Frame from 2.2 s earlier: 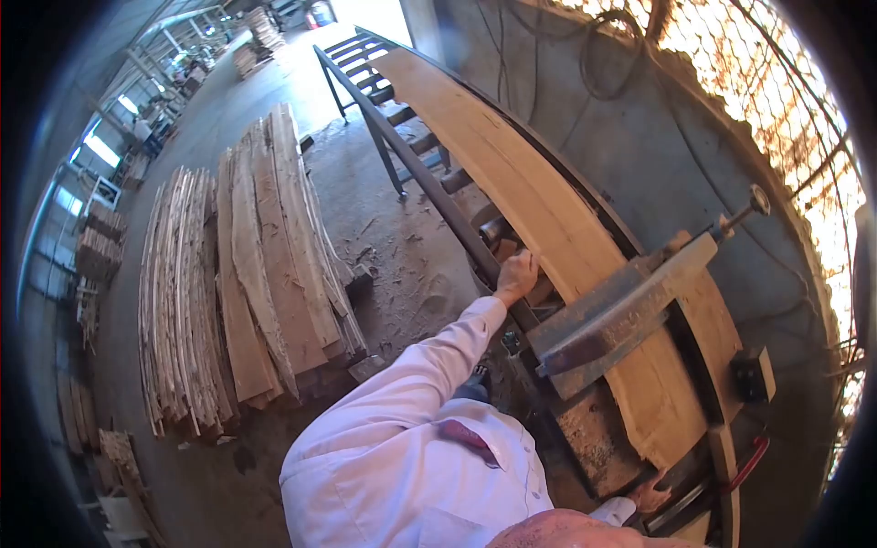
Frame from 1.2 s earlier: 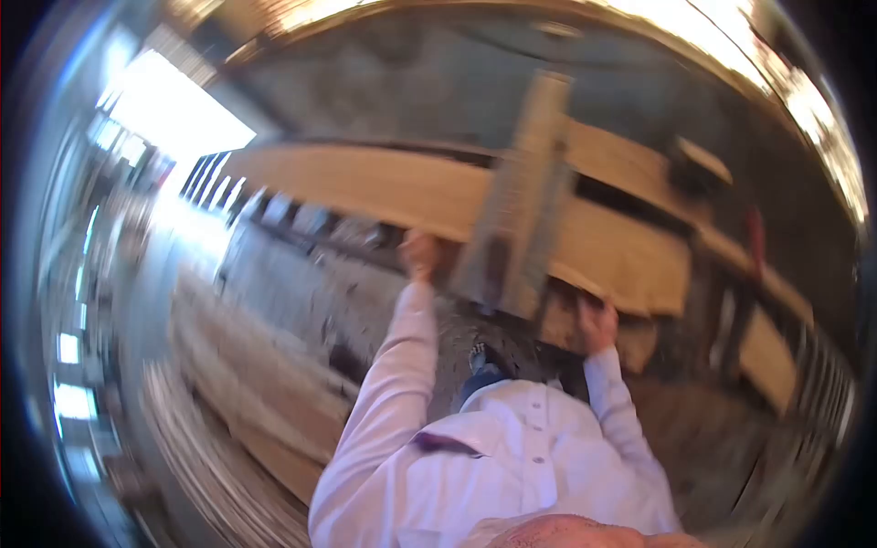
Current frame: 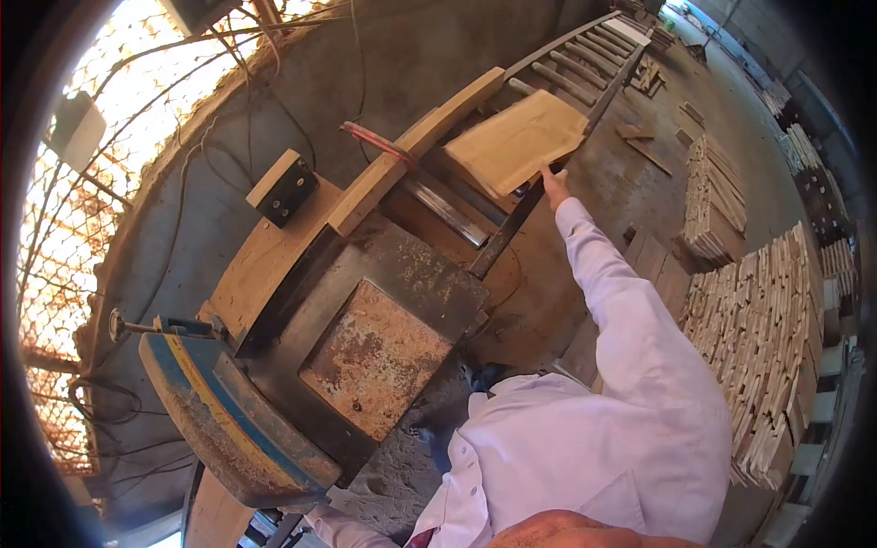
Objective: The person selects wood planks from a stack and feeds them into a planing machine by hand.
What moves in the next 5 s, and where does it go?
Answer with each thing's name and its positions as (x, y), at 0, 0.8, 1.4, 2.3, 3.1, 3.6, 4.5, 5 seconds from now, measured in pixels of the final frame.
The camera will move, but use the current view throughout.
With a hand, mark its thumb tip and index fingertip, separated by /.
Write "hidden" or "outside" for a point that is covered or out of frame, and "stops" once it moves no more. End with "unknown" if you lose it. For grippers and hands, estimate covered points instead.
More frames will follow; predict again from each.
long live-edge wood plank: (219, 514) (207, 513) (218, 508) (228, 488) (276, 387) (238, 467) (246, 447) (244, 450)
left hand: (276, 472)/(283, 472) (269, 478)/(274, 481) (253, 495)/(258, 489) (257, 490)/(261, 485) (287, 457)/(286, 450) (255, 496)/(263, 488) stops
right hand: (541, 160)/(559, 167) (512, 159)/(523, 158) (416, 288)/(429, 258) (414, 291)/(431, 257) (390, 292)/(417, 248) stops

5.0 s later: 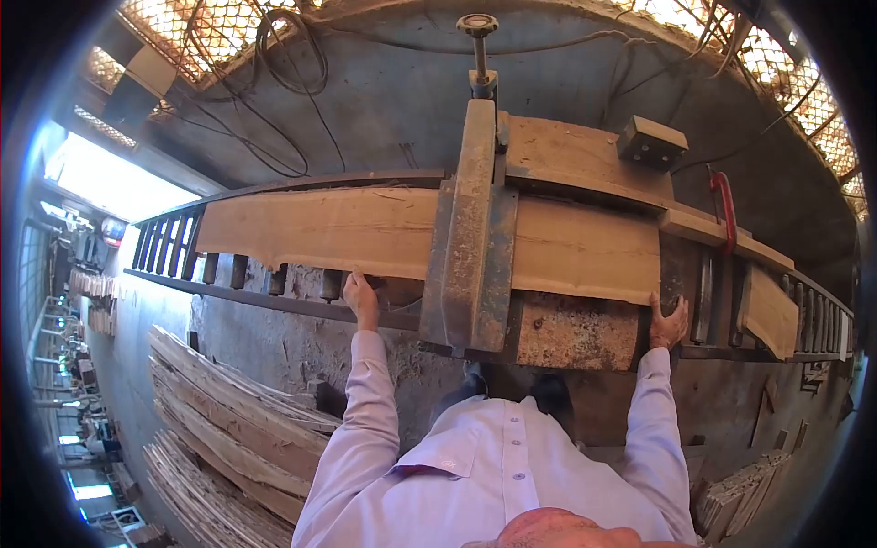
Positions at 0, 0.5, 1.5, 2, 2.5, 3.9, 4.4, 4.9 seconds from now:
long live-edge wood plank: (411, 233) (415, 234) (319, 233) (303, 234) (326, 236) (374, 232) (513, 241) (399, 230)
short cut wood board: hidden hidden (691, 343) (786, 324) (779, 318) stops
left hand: (353, 267)/(365, 273) (371, 264)/(368, 275) (379, 271)/(379, 265) (393, 264)/(389, 260) (382, 276)/(377, 281) (346, 264)/(352, 264) (413, 279)/(412, 285) (384, 260)/(392, 261)
right hand: (654, 296)/(684, 296) (667, 309)/(679, 306) (695, 371)/(690, 365) (761, 326)/(771, 339) (692, 317)/(710, 314) (663, 314)/(686, 309) stops

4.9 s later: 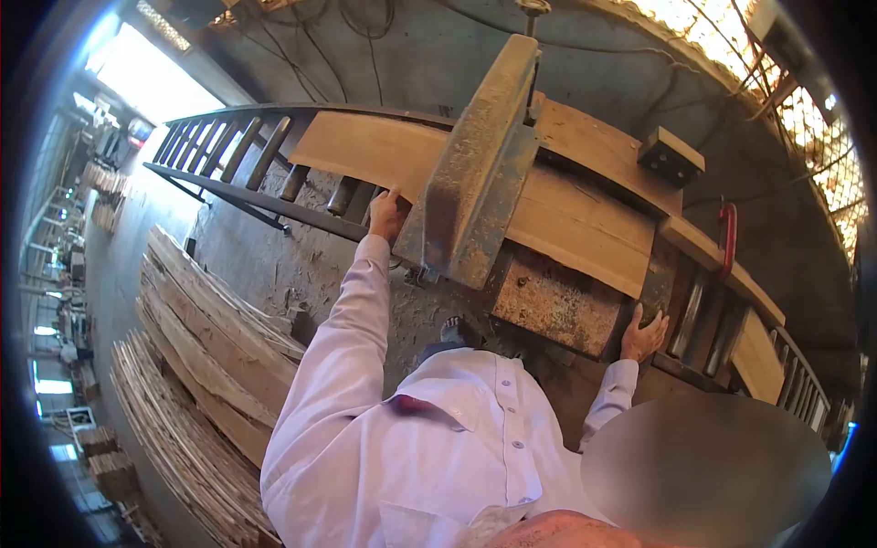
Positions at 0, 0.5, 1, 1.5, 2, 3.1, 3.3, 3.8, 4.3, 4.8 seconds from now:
long live-edge wood plank: (418, 162) (428, 163) (535, 208) (546, 216) (543, 215) (522, 210) (520, 211) (431, 171) (430, 172) (375, 160)
left hand: (397, 184)/(404, 188) (400, 187)/(405, 192) (399, 199)/(398, 186) (415, 199)/(417, 197) (411, 201)/(414, 202) (388, 188)/(396, 200) (392, 191)/(392, 201) stops
right hand: (640, 307)/(663, 310) (638, 303)/(661, 307) (632, 305)/(648, 301) (652, 310)/(664, 307) (651, 310)/(664, 307) (649, 306)/(663, 306) (649, 306)/(663, 306) (648, 303)/(663, 306) (592, 293)/(580, 288) (578, 291)/(577, 285)

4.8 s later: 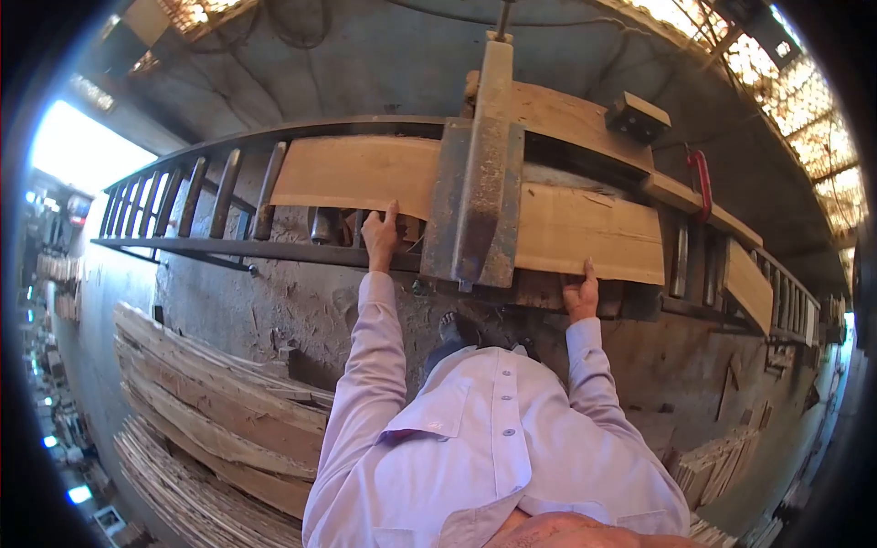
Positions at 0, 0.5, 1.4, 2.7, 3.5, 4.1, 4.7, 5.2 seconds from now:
long live-edge wood plank: (359, 174) (357, 172) (514, 290) (610, 254) (609, 219) (617, 221) (625, 222) (629, 225)
short cut wood board: (589, 233) (625, 351) (637, 422) hidden hidden hidden hidden hidden
left hand: (394, 202)/(386, 215) (396, 209)/(401, 200) (494, 311)/(496, 301) (613, 277)/(608, 267) (609, 245)/(608, 241) stops
right hand: (591, 261)/(586, 256) (647, 386)/(644, 377) (635, 438)/(640, 435) (664, 306)/(670, 289) (658, 270)/(665, 254) (655, 271)/(670, 252) stops

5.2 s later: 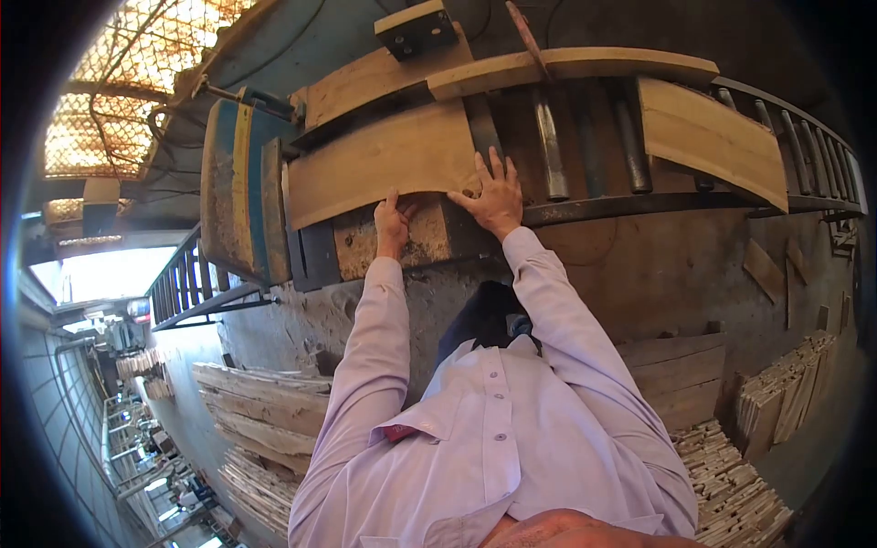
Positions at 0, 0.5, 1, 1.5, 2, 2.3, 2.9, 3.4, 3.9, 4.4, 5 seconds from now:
long live-edge wood plank: (384, 164) (384, 157) (391, 156) (382, 160) (370, 167) (360, 175) (340, 189) (359, 212) (427, 243) (447, 225) (424, 242)
left hand: (393, 188)/(401, 187) (392, 188)/(402, 185) (391, 188)/(402, 185) (390, 189)/(401, 185) (404, 194)/(396, 189) (381, 197)/(398, 197) (372, 258)/(380, 255) (359, 295)/(337, 281) (386, 281)/(381, 272) (396, 266)/(383, 252) (385, 288)/(388, 299)

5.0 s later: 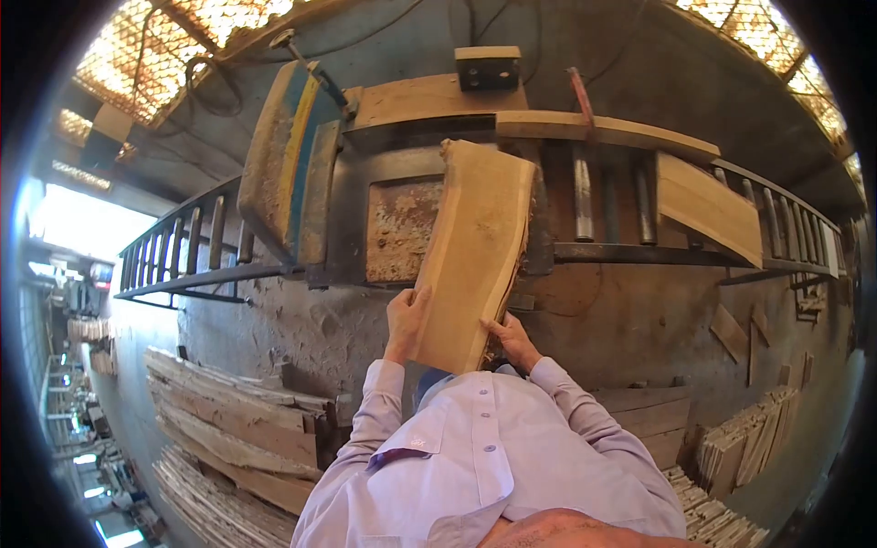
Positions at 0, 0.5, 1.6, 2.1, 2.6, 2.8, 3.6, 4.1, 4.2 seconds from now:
long live-edge wood plank: (473, 253) (380, 256) (365, 243) (361, 243) (366, 247) stops
thin strip of bark: hidden hidden (426, 255) (630, 239) (613, 221) stops
left hand: (427, 290)/(423, 303) (352, 295)/(351, 306) (351, 328)/(361, 319) (354, 321)/(362, 314) (358, 327)/(364, 321) stops
right hand: (484, 319)/(482, 310) (408, 304)/(408, 303) (447, 282)/(447, 279) (608, 264)/(614, 263) (596, 250)/(613, 244) stops

